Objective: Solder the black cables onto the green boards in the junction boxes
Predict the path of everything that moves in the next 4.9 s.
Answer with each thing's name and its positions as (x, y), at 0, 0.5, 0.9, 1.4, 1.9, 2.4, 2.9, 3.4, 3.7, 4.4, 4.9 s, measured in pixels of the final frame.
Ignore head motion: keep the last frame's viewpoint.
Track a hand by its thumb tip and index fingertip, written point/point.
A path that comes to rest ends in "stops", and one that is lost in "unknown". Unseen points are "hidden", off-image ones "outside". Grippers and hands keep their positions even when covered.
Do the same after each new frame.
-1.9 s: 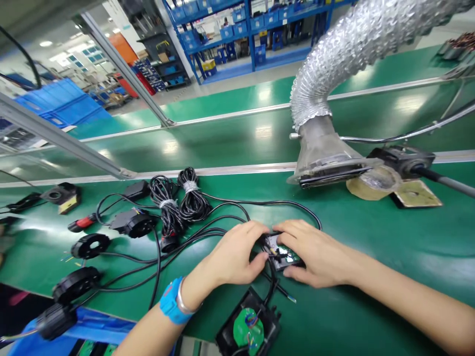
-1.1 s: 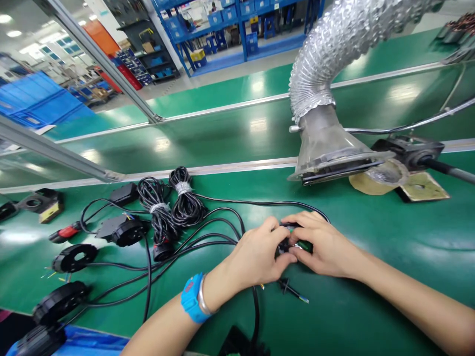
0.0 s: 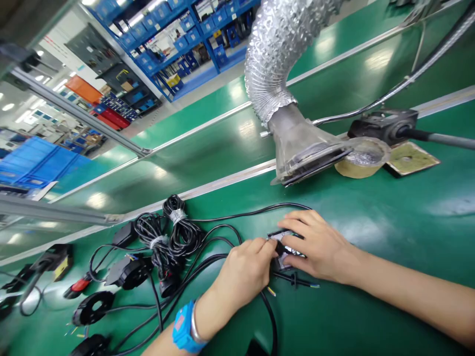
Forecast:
black junction box with green board: (286, 249) (283, 241) (283, 237) (284, 235) (282, 233) (277, 237) (279, 243) (287, 239) (292, 236) (303, 235) (281, 267)
left hand: (268, 251)/(277, 245) (260, 244)/(267, 243) (265, 246)/(274, 236) (273, 243)/(270, 239) (258, 237)/(266, 231) (265, 240)/(269, 238) (270, 247)/(271, 255) (273, 248)/(272, 252) (271, 247)/(270, 256) (308, 257)/(311, 232) outside/(213, 325)
right hand: (285, 254)/(287, 247) (284, 244)/(286, 246) (284, 240)/(287, 245) (284, 240)/(290, 248) (291, 243)/(277, 235) (275, 235)/(279, 239) (275, 241)/(285, 245) (286, 257)/(281, 241) (269, 279)/(274, 243) (322, 248)/(316, 234) outside

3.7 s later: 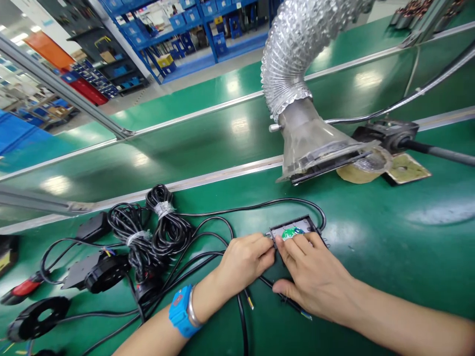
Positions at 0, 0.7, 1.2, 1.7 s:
black junction box with green board: (295, 238) (308, 238) (293, 273) hidden
black junction box with green board: outside outside outside (306, 344)
left hand: (270, 249)/(268, 258) (310, 261)/(313, 235) outside/(207, 339) outside
right hand: (268, 283)/(273, 244) (325, 252)/(318, 237) outside outside

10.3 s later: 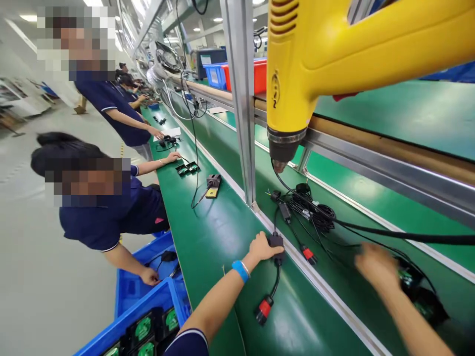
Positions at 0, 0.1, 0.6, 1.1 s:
black cable with inline box and red plug: (276, 245) (280, 248) (308, 226) (304, 221)
left hand: (274, 239)/(269, 235) (278, 242)/(274, 239) (270, 264)/(268, 261) (224, 323)/(221, 308)
right hand: (324, 249)/(329, 246) (304, 251)/(309, 250) (321, 234)/(325, 229) (299, 260)/(302, 252)

